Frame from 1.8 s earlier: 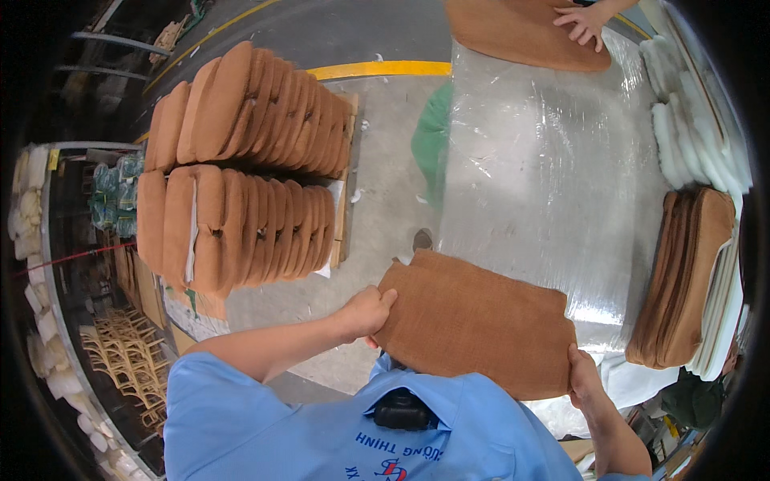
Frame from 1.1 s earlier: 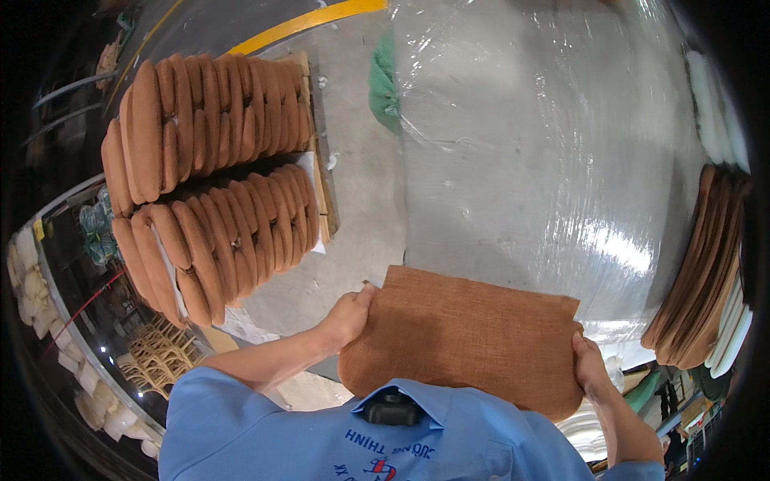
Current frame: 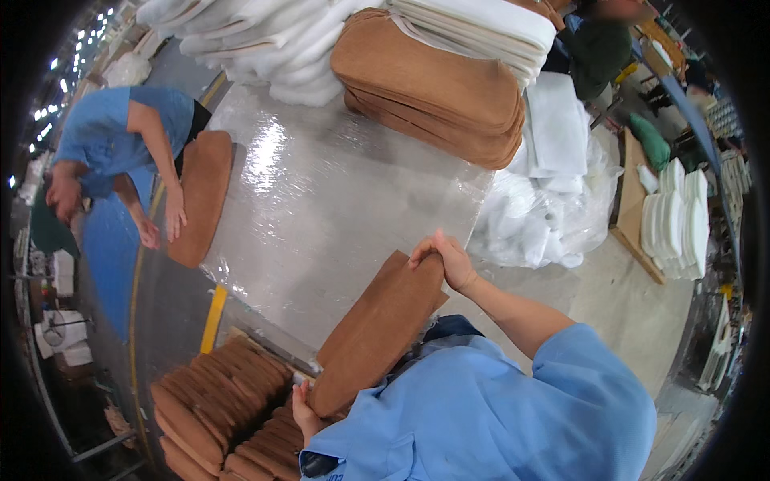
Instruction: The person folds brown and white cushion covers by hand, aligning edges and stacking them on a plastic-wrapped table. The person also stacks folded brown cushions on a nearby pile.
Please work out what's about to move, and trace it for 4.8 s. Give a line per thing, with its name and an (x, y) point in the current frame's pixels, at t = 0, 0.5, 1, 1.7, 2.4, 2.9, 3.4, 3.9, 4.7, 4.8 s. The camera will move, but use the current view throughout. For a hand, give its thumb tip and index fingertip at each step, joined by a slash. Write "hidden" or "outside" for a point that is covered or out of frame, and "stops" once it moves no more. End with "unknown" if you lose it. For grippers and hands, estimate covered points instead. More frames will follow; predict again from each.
brown padded cushion cover: (377, 331) (370, 318) (381, 329) (384, 315) (376, 238) (401, 314) (406, 334) (404, 338) (391, 353) (393, 352)
left hand: (293, 385)/(309, 378) (281, 373)/(301, 371) (308, 375)/(318, 371) (314, 339)/(327, 338) (351, 300)/(319, 262) (352, 337)/(355, 284) (360, 362)/(373, 324) (352, 374)/(372, 339) (432, 323)/(437, 298) (435, 324)/(435, 302)
right hand: (437, 227)/(414, 259) (421, 226)/(404, 249) (428, 265)/(427, 265) (444, 259)/(445, 258) (441, 320)/(446, 287) (495, 304)/(490, 299) (467, 314)/(464, 312) (453, 319)/(453, 318) (453, 323)/(444, 321) (453, 322)/(445, 321)

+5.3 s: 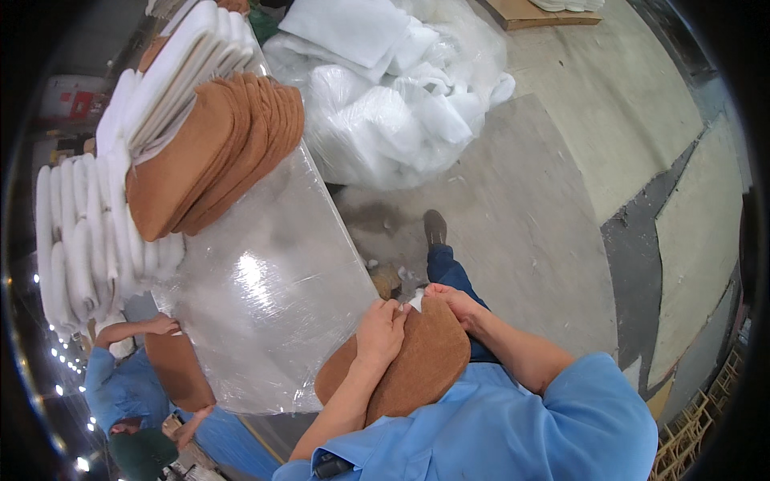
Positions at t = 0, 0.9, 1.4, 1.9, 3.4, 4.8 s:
brown padded cushion cover: (405, 361) (402, 360) (404, 357) (420, 355) (387, 361) (351, 376)
left hand: (408, 306)/(397, 313) (410, 282)/(402, 290) (426, 286)/(419, 282) (439, 276)/(429, 278) (341, 410)/(345, 405) (333, 431)/(307, 404)
right hand: (425, 288)/(424, 295) (421, 290)/(400, 298) (420, 289)/(399, 295) (429, 291)/(411, 301) (403, 298)/(413, 298) (407, 290)/(395, 311)

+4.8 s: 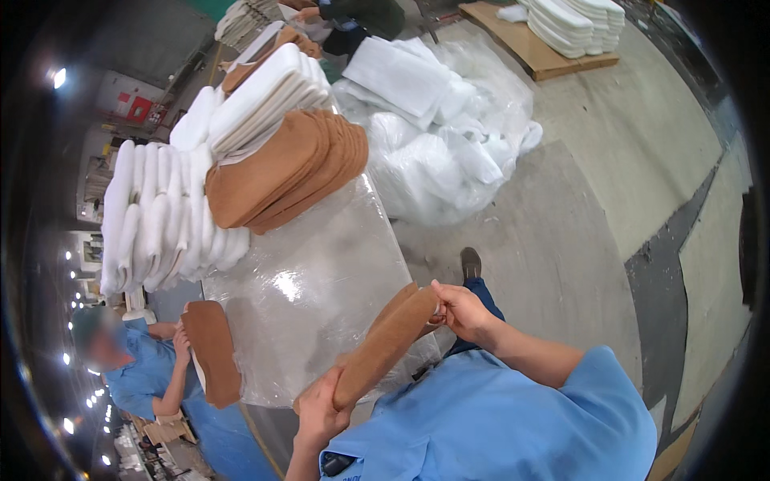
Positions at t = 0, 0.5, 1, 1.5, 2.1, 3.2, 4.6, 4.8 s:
brown padded cushion cover: (383, 346) (401, 358) (408, 362) (416, 358) (428, 370) (384, 331) (326, 339) (390, 354)
left hand: (357, 399)/(340, 367) (390, 412)/(391, 374) (430, 312)/(425, 296) (450, 305)/(434, 307) (457, 290)/(451, 294) (309, 366)/(329, 363) (342, 368)/(344, 349) (384, 384)/(403, 364)
right hand: (437, 280)/(426, 297) (451, 300)/(440, 311) (449, 305)/(449, 308) (460, 297)/(459, 301) (461, 299)/(454, 303) (436, 231)/(426, 254) (314, 300)/(317, 292) (373, 327)/(371, 324)

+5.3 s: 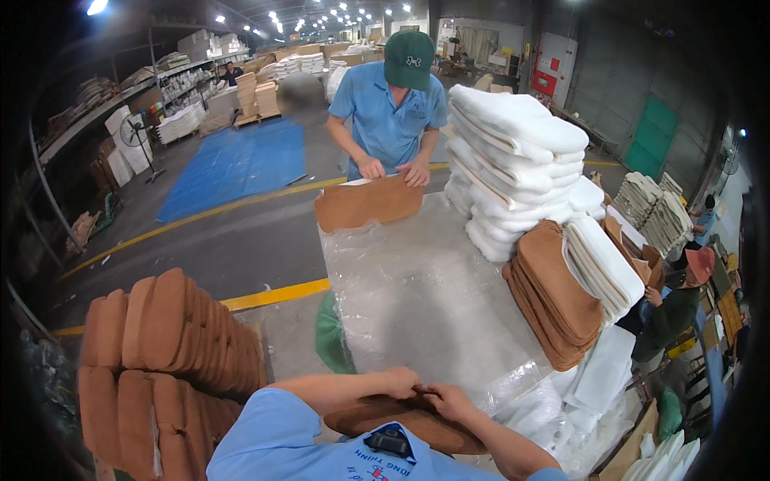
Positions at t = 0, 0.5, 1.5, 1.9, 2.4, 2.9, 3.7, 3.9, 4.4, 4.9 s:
brown padded cushion cover: (407, 420) (417, 425) (418, 416) (418, 416) (417, 420) (421, 422) (412, 438) (412, 431) (427, 397) (433, 391)
left hand: (421, 398)/(419, 391) (418, 386)/(406, 389) (404, 382)/(390, 388) (403, 380)/(391, 383) (397, 381)/(387, 385) (382, 376)/(374, 374) (351, 405)/(339, 417) (353, 391)/(348, 409) (374, 324)/(385, 331) (397, 307)/(412, 318)
right hand: (430, 397)/(429, 391) (440, 390)/(445, 394) (458, 392)/(461, 394) (456, 391)/(463, 392) (465, 389)/(469, 395) (473, 382)/(476, 384) (484, 419)/(485, 439) (484, 412)/(487, 433) (482, 423)/(458, 432) (463, 433)/(442, 438)

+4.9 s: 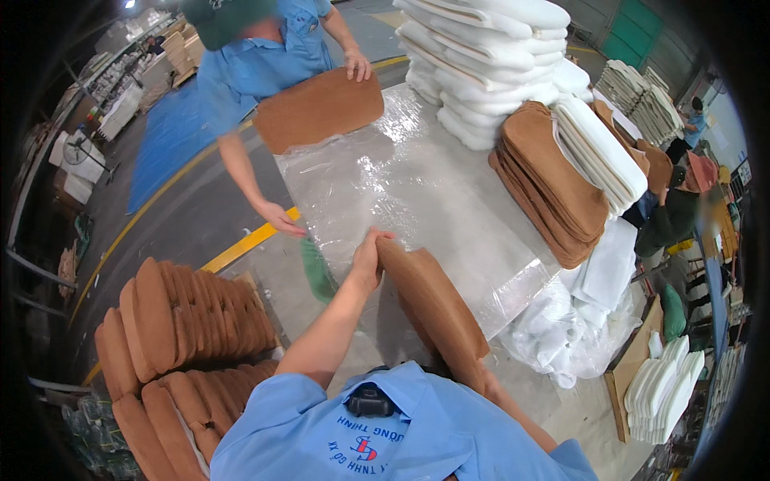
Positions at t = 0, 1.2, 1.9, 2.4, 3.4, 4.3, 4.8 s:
brown padded cushion cover: (436, 310) (474, 330) (442, 357) (450, 357) (441, 366) (443, 360) (455, 371)
left hand: (375, 224)/(395, 233) (452, 355)/(480, 313) (459, 339)/(449, 327) (472, 335)/(459, 320) (471, 325)/(459, 324) (491, 335)/(470, 331) (492, 341)/(474, 337)
right hand: (475, 350)/(454, 356) (478, 340)/(471, 338) (464, 367)/(454, 355) (469, 368)/(460, 355) (469, 364)/(462, 348) (483, 358)/(476, 345) unknown

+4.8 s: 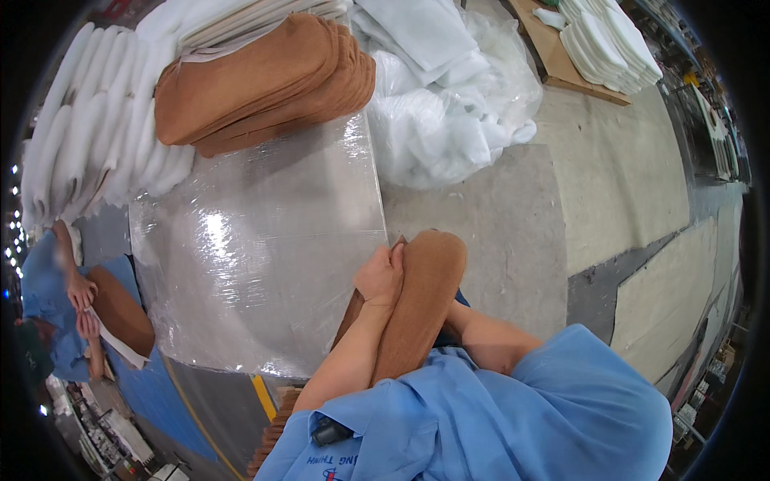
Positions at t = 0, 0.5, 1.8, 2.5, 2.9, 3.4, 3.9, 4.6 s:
brown padded cushion cover: (413, 307) (394, 298) (415, 304) (414, 313) (403, 312) stops
left hand: (401, 246)/(387, 262) (386, 247)/(374, 252) (361, 301)/(357, 301) (351, 303)/(350, 316) (345, 303)/(345, 313) (343, 304)/(348, 315) (310, 321)/(312, 322) (364, 370)/(370, 371)

